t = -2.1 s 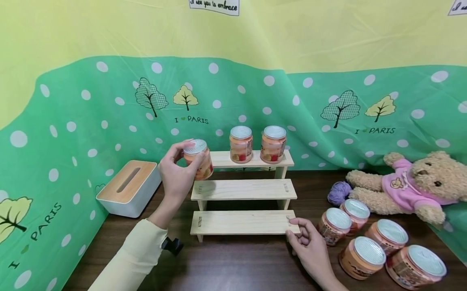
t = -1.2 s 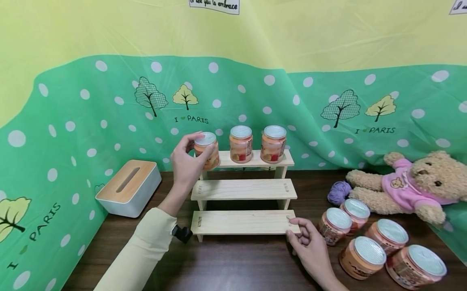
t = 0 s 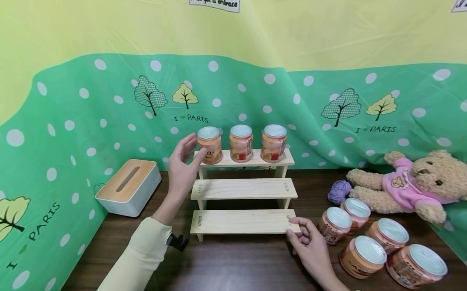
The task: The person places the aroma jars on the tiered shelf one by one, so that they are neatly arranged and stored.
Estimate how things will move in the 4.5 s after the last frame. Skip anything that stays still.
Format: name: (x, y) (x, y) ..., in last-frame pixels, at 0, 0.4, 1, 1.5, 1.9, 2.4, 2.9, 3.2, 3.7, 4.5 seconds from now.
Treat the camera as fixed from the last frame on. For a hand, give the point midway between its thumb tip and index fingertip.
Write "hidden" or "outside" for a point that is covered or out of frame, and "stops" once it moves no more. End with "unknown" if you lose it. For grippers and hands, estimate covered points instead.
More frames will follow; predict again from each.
left hand: (207, 141) (201, 154) (200, 178) (199, 202) (198, 214) (201, 219) (203, 222) stops
right hand: (296, 227) (296, 227) (296, 227) (296, 227) (296, 227) (296, 227) (296, 227) (297, 227) (302, 228) (338, 231)

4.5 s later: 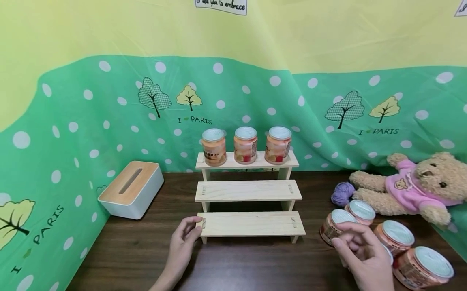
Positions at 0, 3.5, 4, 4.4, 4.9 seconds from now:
orange aroma jar: (423, 269) hidden hidden (387, 231) (349, 225)

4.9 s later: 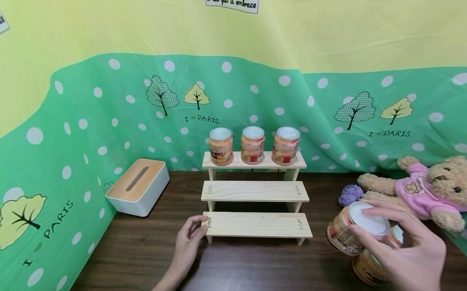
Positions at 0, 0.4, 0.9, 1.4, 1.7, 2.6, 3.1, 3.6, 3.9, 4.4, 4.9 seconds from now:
orange aroma jar: (358, 229) (325, 227) (287, 228) (270, 217) (266, 206) (243, 188) (233, 186) (228, 183) (226, 181) (224, 180) (222, 179)
right hand: (370, 221) (332, 220) (291, 222) (272, 209) (267, 198) (243, 179) (233, 178) (228, 177) (228, 176) stops

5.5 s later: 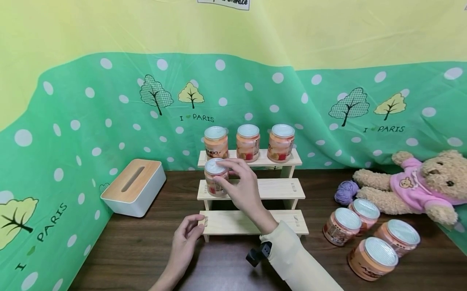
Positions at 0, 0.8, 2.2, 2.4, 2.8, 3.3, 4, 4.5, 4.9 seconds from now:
right hand: (222, 171) (230, 177) (284, 197) (292, 204) (311, 213) (338, 219) (373, 231) (396, 242) (394, 249)

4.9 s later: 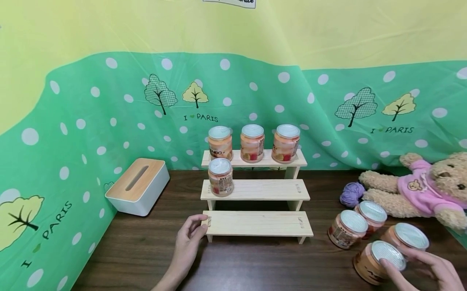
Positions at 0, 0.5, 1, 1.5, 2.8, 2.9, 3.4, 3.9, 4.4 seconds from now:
orange aroma jar: (379, 262) (379, 263) (379, 262) (381, 265) (367, 242) (365, 240) (345, 225) (327, 213) (313, 206)
right hand: (402, 254) (397, 257) (398, 254) (400, 255) (385, 231) (383, 234) (360, 221) (340, 209) (326, 200)

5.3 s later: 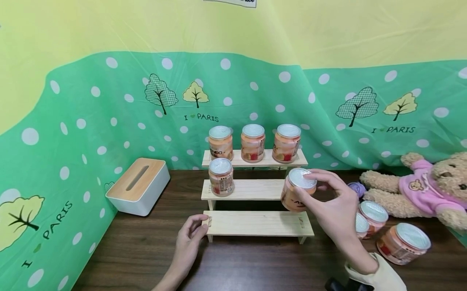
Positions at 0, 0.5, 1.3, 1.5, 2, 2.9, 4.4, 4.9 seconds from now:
orange aroma jar: (298, 190) (295, 185) (292, 180) stops
right hand: (308, 183) (304, 178) (301, 173) (301, 172) (300, 171) (301, 173) (335, 198) (352, 208)

